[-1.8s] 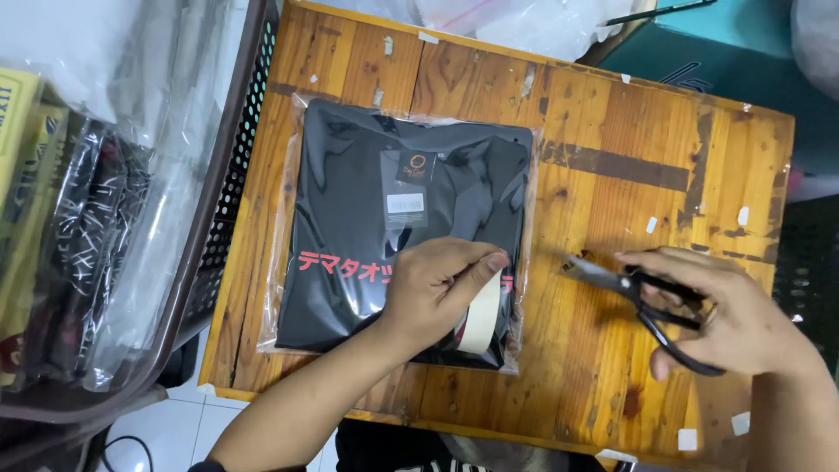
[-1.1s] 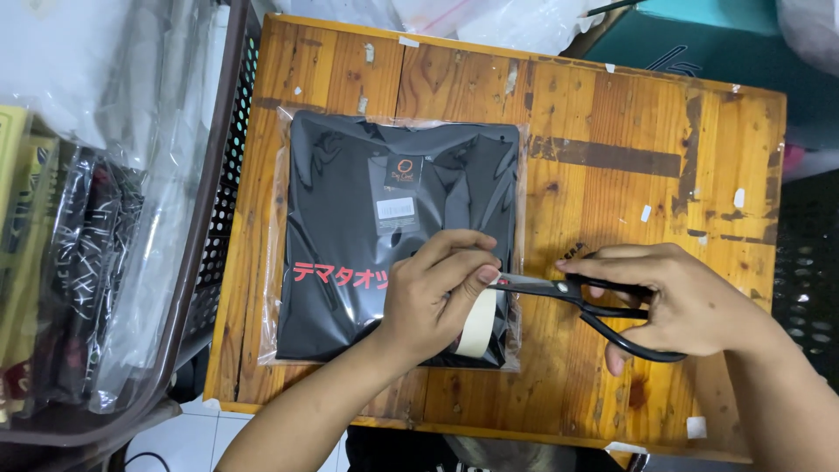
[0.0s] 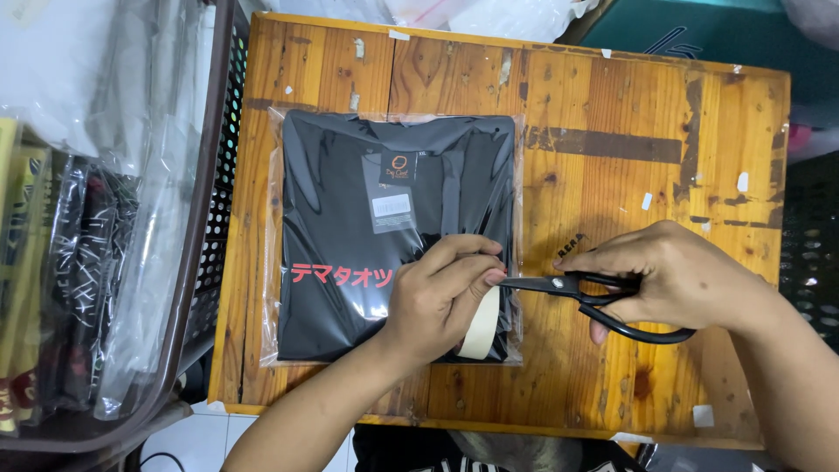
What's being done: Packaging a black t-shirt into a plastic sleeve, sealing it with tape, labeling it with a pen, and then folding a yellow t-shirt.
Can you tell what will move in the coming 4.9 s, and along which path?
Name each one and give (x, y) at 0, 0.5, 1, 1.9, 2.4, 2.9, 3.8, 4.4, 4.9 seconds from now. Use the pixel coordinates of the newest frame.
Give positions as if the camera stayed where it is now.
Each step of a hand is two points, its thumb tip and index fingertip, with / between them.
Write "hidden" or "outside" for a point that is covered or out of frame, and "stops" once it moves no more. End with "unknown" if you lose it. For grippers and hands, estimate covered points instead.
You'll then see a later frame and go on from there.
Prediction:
large black scissors: (587, 292) (591, 286) (677, 275) (667, 255) stops
roll of masking tape: (480, 321) (484, 309) (561, 257) stops
small piece of masking tape: hidden (479, 246) (482, 238) (345, 376) (347, 370) (349, 375) (341, 386) (341, 392) (331, 387)
left hand: (495, 270)/(499, 267) (459, 242)/(490, 239) (483, 252)/(494, 228) (380, 395)/(335, 371) (378, 386)/(338, 361) (378, 393)/(341, 368) (379, 404)/(331, 388) (381, 415)/(329, 395) (373, 411)/(320, 390)
right hand: (586, 313)/(558, 269) (593, 303)/(566, 269) (660, 308)/(665, 252) (680, 302)/(715, 265) (680, 288)/(704, 256) (720, 310)/(758, 279) (520, 464)/(511, 444) (335, 356)/(339, 337) (246, 454)/(266, 409)

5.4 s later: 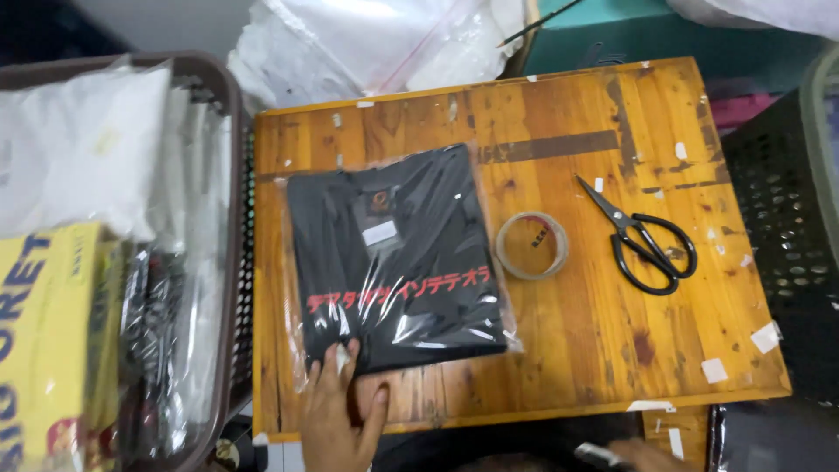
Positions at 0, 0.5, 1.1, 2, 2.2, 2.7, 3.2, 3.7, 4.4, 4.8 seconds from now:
small piece of masking tape: (342, 355) (409, 289) (483, 293) (574, 327) (579, 338) (567, 343) stops
black and white thread snips: (599, 455) (617, 292) stops
dark green pencil: (540, 22) (540, 22) outside (638, 329) (630, 340) (615, 323) (660, 365) (701, 370) (646, 373) (646, 380)
left hand: (382, 393)/(345, 349) (413, 280)/(419, 272) (480, 291)/(467, 243) (567, 354)/(553, 272) (552, 367)/(550, 320) (535, 387)/(544, 365) (575, 398)/(547, 341) (574, 429)/(567, 357) (532, 386)/(544, 350) (534, 386)/(547, 351)
right hand: (613, 462)/outside (610, 241)/(623, 216) (531, 26)/(513, 32) (587, 328)/(632, 338) (581, 341)/(623, 349) (568, 337)/(612, 336) (652, 316)/(660, 278) (686, 335)/(621, 332) (561, 352)/(574, 358) (554, 348)/(571, 361)

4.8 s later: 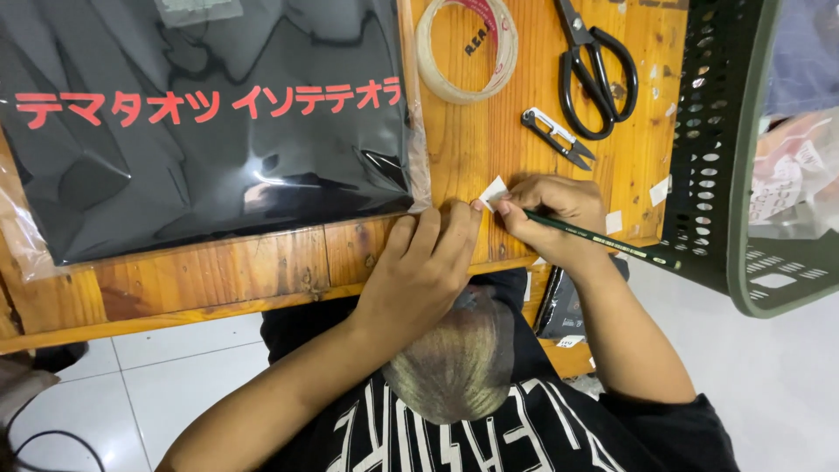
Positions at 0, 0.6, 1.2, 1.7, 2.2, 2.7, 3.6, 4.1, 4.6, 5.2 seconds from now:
dark green pencil: (590, 236) (593, 231) (592, 233) (596, 233) (597, 229) (602, 227) (600, 231) (611, 228) (602, 228) (603, 230)
left hand: (456, 248)/(480, 203) (454, 247)/(477, 203) (454, 244)/(478, 203) (459, 247)/(478, 203) (463, 248)/(478, 203) (463, 250)/(480, 204) (469, 252)/(483, 202) (475, 256)/(485, 204) stops
right hand: (489, 200)/(506, 216) (491, 198)/(505, 212) (498, 196)/(511, 217) (499, 194)/(512, 213) (501, 192)/(513, 212) (511, 190)/(528, 213) (507, 188)/(520, 212) (521, 184)/(536, 210) (507, 186)/(519, 204) (512, 187)/(522, 206)

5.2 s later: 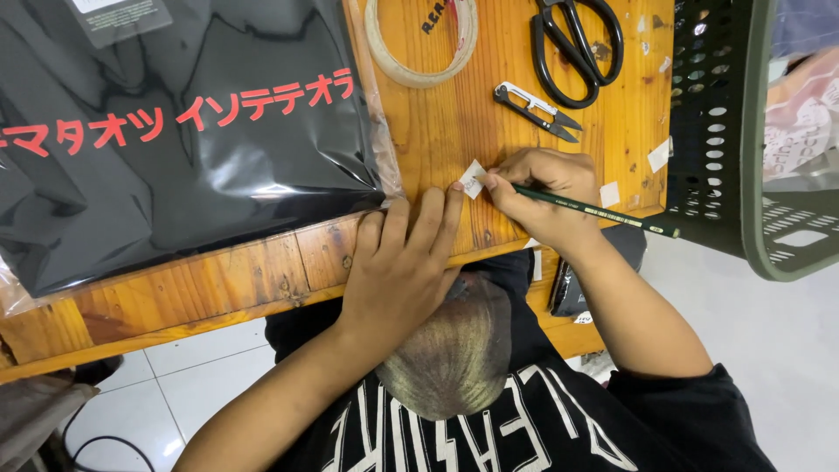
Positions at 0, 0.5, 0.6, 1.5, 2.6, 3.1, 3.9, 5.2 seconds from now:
dark green pencil: (585, 207) (586, 209) (586, 208) (589, 203) (616, 217) (540, 244) (513, 233) (586, 123)
left hand: (459, 246)/(456, 188) (454, 246)/(456, 189) (454, 246)/(455, 189) (455, 245)/(458, 190) (466, 247)/(447, 191) (480, 262)/(446, 210) (485, 271)/(448, 215) (462, 192)/(470, 157)
right hand: (484, 171)/(497, 189) (486, 173)/(500, 194) (480, 169)/(495, 190) (493, 167)/(506, 187) (571, 141)/(549, 124) (492, 173)/(482, 170) (490, 170)/(486, 169) (618, 164)/(598, 106)

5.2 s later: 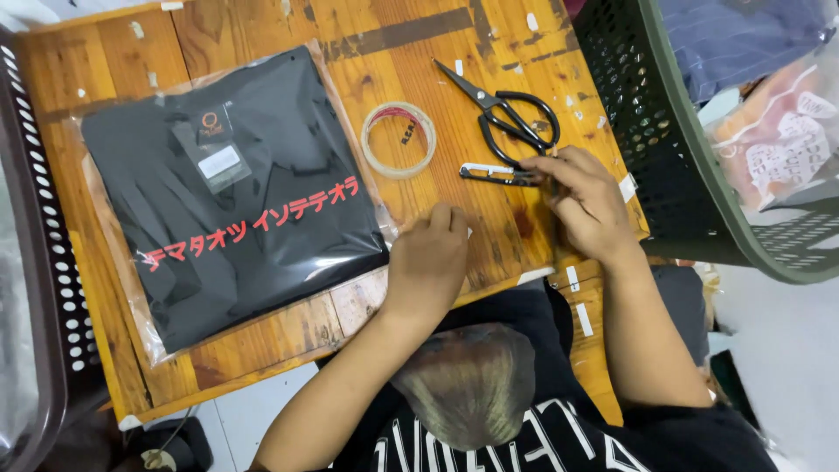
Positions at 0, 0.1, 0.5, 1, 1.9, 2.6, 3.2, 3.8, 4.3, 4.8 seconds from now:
small piece of masking tape: (468, 233) (469, 233) (463, 236) (463, 236) (465, 239) (428, 204) (340, 128) (327, 140) stops
black and white thread snips: (497, 174) (497, 174) (497, 174) (485, 173) (543, 174) (479, 161) (390, 88) (409, 87) (370, 88) (355, 114)
dark green pencil: (527, 177) (523, 173) (566, 149) (496, 110) stops
left hand: (450, 244)/(451, 218) (447, 240)/(452, 223) (441, 227)/(454, 221) (440, 229)/(456, 227) (443, 243)/(451, 231) (426, 191)/(424, 192) (350, 136)/(340, 120) (310, 117)/(322, 121) (308, 122)/(318, 123) (310, 126)/(320, 130)
right hand: (553, 199)/(524, 164) (553, 171)/(529, 162) (489, 136)/(453, 113) (488, 167)/(486, 144) (529, 182)/(529, 165) (428, 197)/(455, 174) (341, 113)/(370, 99) (403, 73)/(384, 78) (366, 86)/(349, 87) (342, 84)/(348, 119)

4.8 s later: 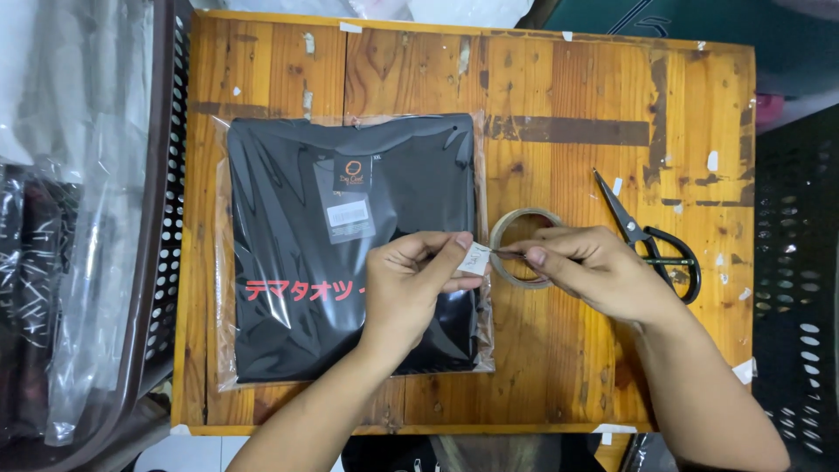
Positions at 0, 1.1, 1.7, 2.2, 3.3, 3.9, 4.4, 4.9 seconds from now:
left hand: (466, 239)/(470, 238) (467, 241)/(473, 242) (469, 240)/(472, 241) (470, 241)/(473, 242) (476, 260)/(471, 231) stops
right hand: (531, 231)/(515, 258) (515, 252)/(526, 294) (513, 251)/(513, 288) (515, 248)/(498, 274) (518, 246)/(506, 279) (519, 249)/(497, 256) (520, 246)/(502, 274) (520, 243)/(494, 248)

